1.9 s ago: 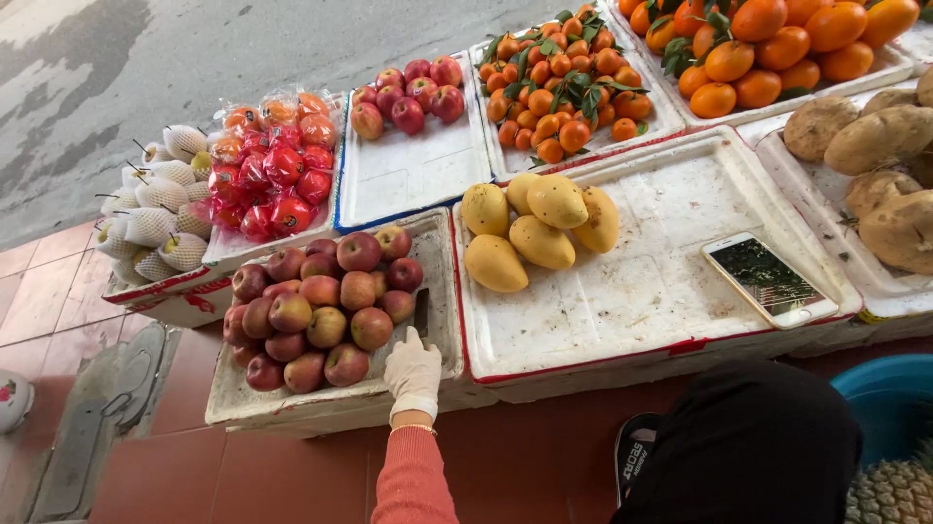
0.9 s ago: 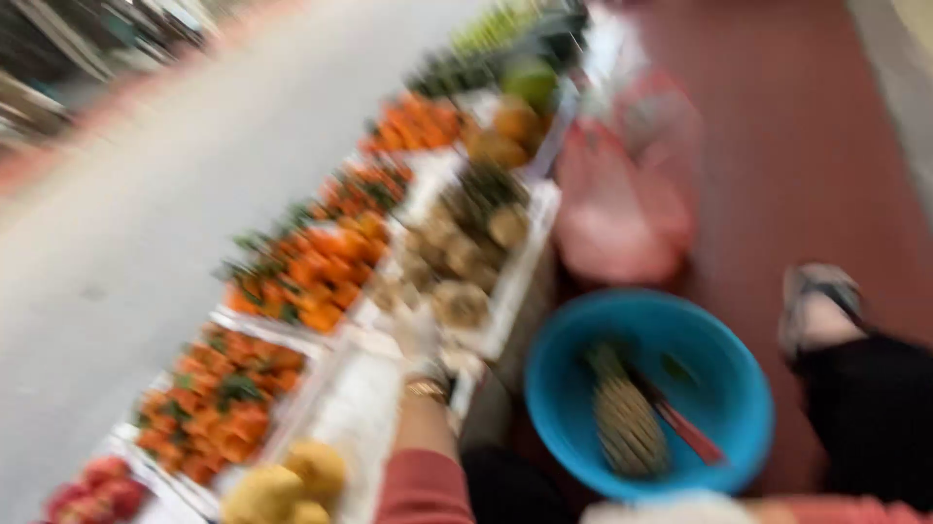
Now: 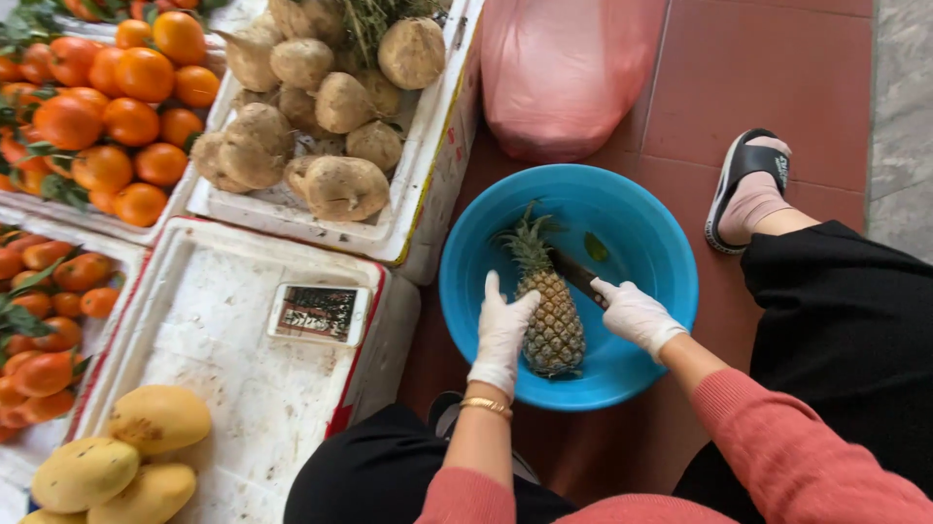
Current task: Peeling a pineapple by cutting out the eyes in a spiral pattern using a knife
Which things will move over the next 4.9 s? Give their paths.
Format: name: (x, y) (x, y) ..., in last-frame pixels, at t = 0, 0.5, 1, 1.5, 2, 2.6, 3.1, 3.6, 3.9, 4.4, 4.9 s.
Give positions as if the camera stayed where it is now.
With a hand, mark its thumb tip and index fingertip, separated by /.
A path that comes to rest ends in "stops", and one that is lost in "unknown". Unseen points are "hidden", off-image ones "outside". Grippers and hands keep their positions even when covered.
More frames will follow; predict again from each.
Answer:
pineapple: (551, 320) (556, 329) (560, 350) (558, 372) (576, 393) (580, 400) (559, 369) (566, 383) (555, 377) (569, 373) (604, 350)
large knife with reddish handle: (586, 281) (662, 337) (639, 319) (625, 316) (586, 276) (583, 287) (598, 306) (592, 275) (606, 317) (594, 285) (630, 256)
left hand: (538, 293)/(486, 270) (570, 312)/(509, 287) (559, 320)/(529, 289) (568, 335)/(520, 308) (588, 353)/(547, 323) (613, 368)/(552, 320) (568, 323)/(536, 306) (596, 349)/(548, 315) (589, 354)/(521, 310) (598, 351)/(534, 307) (524, 296)/(498, 273)
right hand: (615, 307)/(592, 279) (672, 365)/(644, 351) (659, 351)/(659, 341) (631, 329)/(668, 338) (587, 282)/(619, 305) (584, 288)/(619, 303) (607, 318)/(642, 332) (605, 282)/(618, 299) (613, 325)/(650, 334) (596, 280)/(611, 315) (633, 325)/(632, 336)

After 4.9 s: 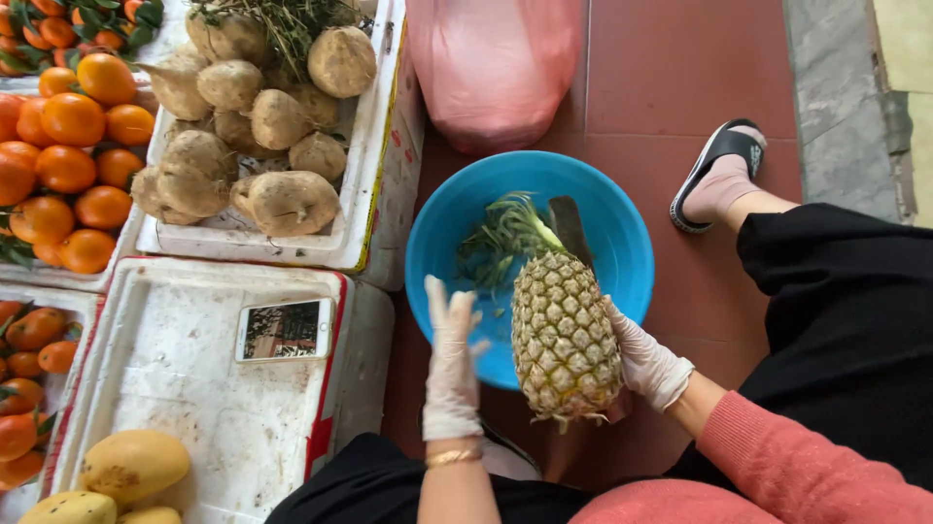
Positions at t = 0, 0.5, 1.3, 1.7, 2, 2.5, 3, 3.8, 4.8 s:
pineapple: (564, 335) (530, 346) (545, 367) (524, 360) (537, 357) (529, 327) (521, 324) (525, 325) (534, 321)
large knife with reddish handle: (574, 240) (582, 275) (546, 255) (571, 289) (540, 258) (565, 261) (557, 272) (573, 274) (608, 239)
left hand: (470, 291)/(448, 273) (494, 310)/(499, 297) (551, 319)/(530, 307) (546, 324)/(481, 304) (562, 344)/(493, 305) (563, 335)/(494, 295) (560, 338)/(498, 288) (562, 330)/(492, 290) (567, 324)/(493, 284)
right hand: (587, 306)/(589, 317) (602, 290)/(635, 289) (530, 254)/(570, 264) (575, 298)/(617, 297) (553, 260)/(594, 271) (556, 269)/(597, 276) (556, 277)/(600, 283) (619, 285)/(611, 278) (617, 236)/(611, 284)

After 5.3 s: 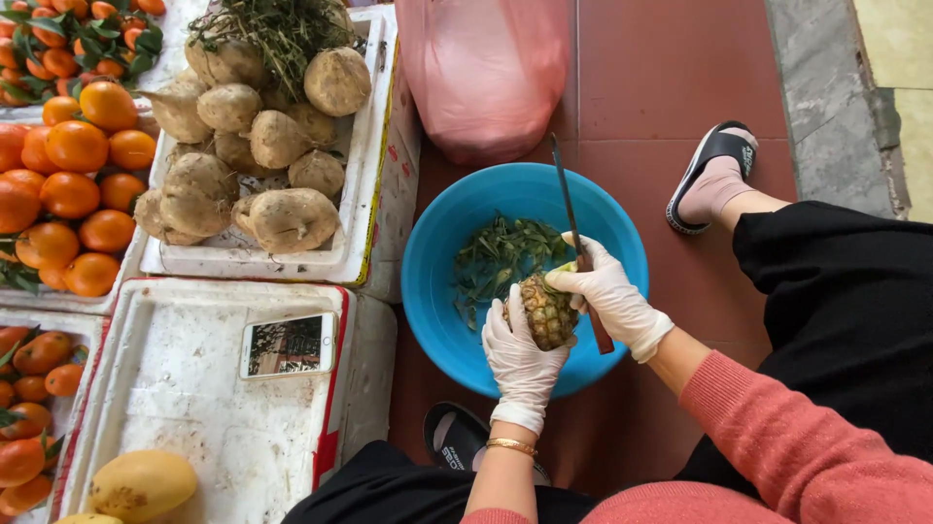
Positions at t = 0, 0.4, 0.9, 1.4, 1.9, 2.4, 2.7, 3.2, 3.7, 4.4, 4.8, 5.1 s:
pineapple: (544, 309) (530, 328) (528, 334) (541, 323) (546, 301) (527, 316) (522, 330) (515, 327) (516, 329) (517, 332) (518, 337) (521, 339)
large knife with reddish handle: (576, 240) (594, 290) (602, 271) (588, 255) (578, 233) (518, 279) (561, 308) (563, 355) (561, 355) (562, 344) (554, 344) (539, 312)
blue plastic basin: (523, 281) (523, 281) (523, 281) (523, 281) (520, 290) (531, 329) stops
left hand: (572, 341)/(512, 285) (562, 356)/(522, 287) (561, 361)/(532, 289) (581, 344)/(525, 291) (593, 360)/(536, 350) (494, 319)/(525, 342) (523, 342)/(537, 367) (537, 369)/(480, 354) (539, 372)/(480, 349) (538, 383)/(486, 357) stops
right hand: (549, 277)/(565, 240) (610, 307)/(634, 302) (614, 289)/(650, 288) (566, 286)/(578, 266) (557, 290)/(575, 235) (540, 349)/(543, 282) (581, 320)/(579, 327) (583, 372)/(600, 363) (577, 367)/(607, 361) (576, 353)/(613, 364) (562, 347)/(602, 354) (541, 322)/(576, 332)

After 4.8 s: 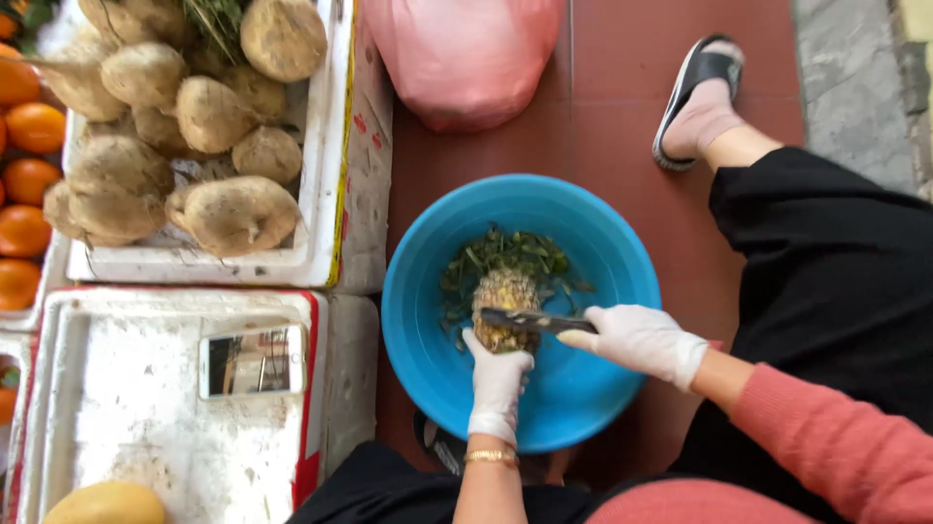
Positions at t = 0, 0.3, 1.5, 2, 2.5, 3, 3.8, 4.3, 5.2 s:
large knife with reddish handle: (547, 322) (529, 283) (515, 276) (531, 329) (545, 330) (534, 318) (528, 292) (532, 277) (558, 275)
left hand: (528, 363)/(469, 327) (529, 366)/(473, 326) (527, 374)/(471, 333) (516, 359)/(461, 325) (511, 338)/(460, 321) (507, 355)/(462, 319) (521, 360)/(480, 325) (521, 369)/(479, 328) (523, 351)/(493, 347)
right hand: (556, 328)/(598, 330) (532, 296)/(570, 303) (524, 290)/(568, 312) (572, 342)/(577, 334) (561, 343)/(601, 341) (547, 330)/(586, 337) (535, 307)/(571, 312) (537, 292)/(571, 309) (570, 280)/(587, 332)

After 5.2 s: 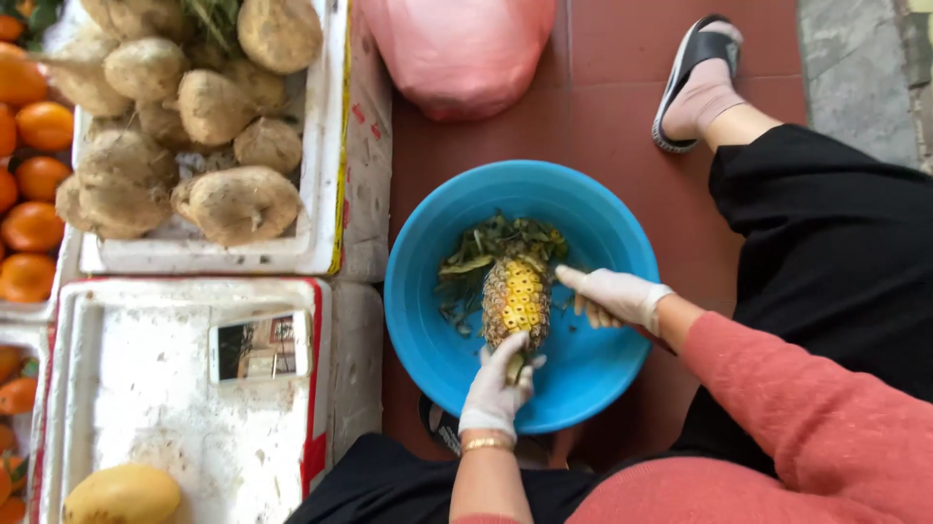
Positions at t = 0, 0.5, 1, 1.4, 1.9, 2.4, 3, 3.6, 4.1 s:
pineapple: (515, 301) (497, 303) (496, 306) (500, 309) (501, 312) (499, 317) (495, 313) (494, 304) (496, 304)
large knife with reddish handle: (551, 268) (551, 327) (522, 303) (521, 284) (529, 280) (526, 284) (537, 299) (522, 311) (515, 290)
left hand: (520, 342)/(493, 341) (523, 331)/(476, 334) (520, 336)/(485, 331) (525, 343)/(483, 333) (525, 347)/(487, 335) (521, 350)/(474, 337) (513, 345)/(480, 334) stops
right hand: (563, 271)/(581, 322) (569, 343)/(603, 331) (540, 312)/(577, 323) (524, 299)/(560, 307) (523, 292)/(560, 304) (527, 292)/(561, 307) (541, 303)/(579, 324) (534, 319)/(572, 323) (523, 301)/(563, 307)

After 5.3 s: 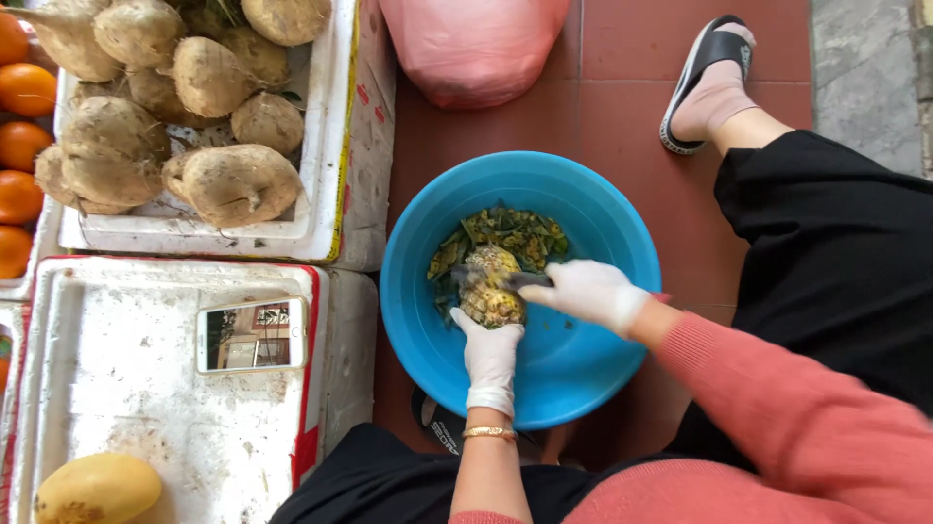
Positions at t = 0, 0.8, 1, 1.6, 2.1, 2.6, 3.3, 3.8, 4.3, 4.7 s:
large knife with reddish handle: (513, 278) (525, 288) (531, 269) (528, 257) (542, 308) (534, 290) (545, 263) (520, 274) (510, 266) (524, 255)
left hand: (522, 332)/(460, 309) (519, 338)/(464, 315) (520, 341)/(465, 314) (528, 353)/(468, 320) (516, 330)/(466, 314) (514, 326)/(464, 316) (515, 324)/(473, 314) (512, 322)/(475, 315) (513, 325)/(474, 318) (509, 331)/(475, 319)
right hand: (523, 298)/(564, 302) (533, 294)/(569, 303) (532, 281)/(569, 291) (533, 270)/(568, 285) (563, 324)/(589, 322) (548, 303)/(585, 308) (543, 268)/(570, 305) (530, 289)/(564, 300) (518, 285)/(553, 299) (532, 261)/(553, 296)

